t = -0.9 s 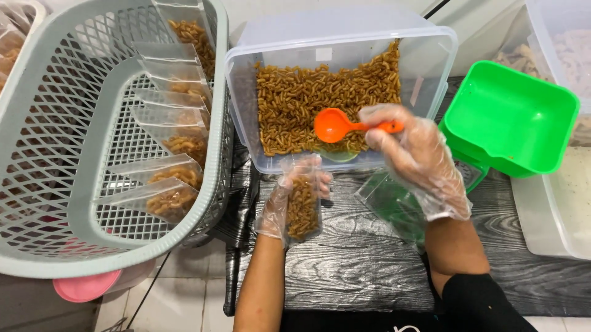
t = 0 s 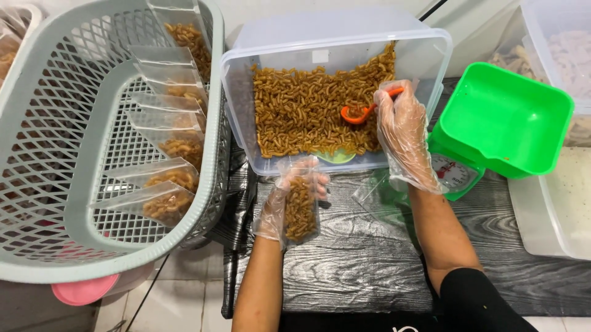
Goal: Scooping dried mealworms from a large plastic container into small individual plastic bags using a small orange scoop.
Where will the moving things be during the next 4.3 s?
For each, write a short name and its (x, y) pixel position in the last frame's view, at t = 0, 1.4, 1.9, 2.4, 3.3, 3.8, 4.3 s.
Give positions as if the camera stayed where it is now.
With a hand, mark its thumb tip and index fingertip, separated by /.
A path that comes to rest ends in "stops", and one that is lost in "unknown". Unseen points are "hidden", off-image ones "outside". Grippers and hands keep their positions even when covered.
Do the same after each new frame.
small orange scoop: (367, 112) (319, 140) (369, 145) (375, 118) (347, 95) (331, 114) (306, 152)
right hand: (382, 91)/(383, 97) (351, 160)/(331, 153) (376, 113)/(386, 115) (385, 93)/(392, 100) (352, 101)/(354, 95) (364, 110)/(363, 103) (351, 173)/(326, 167)

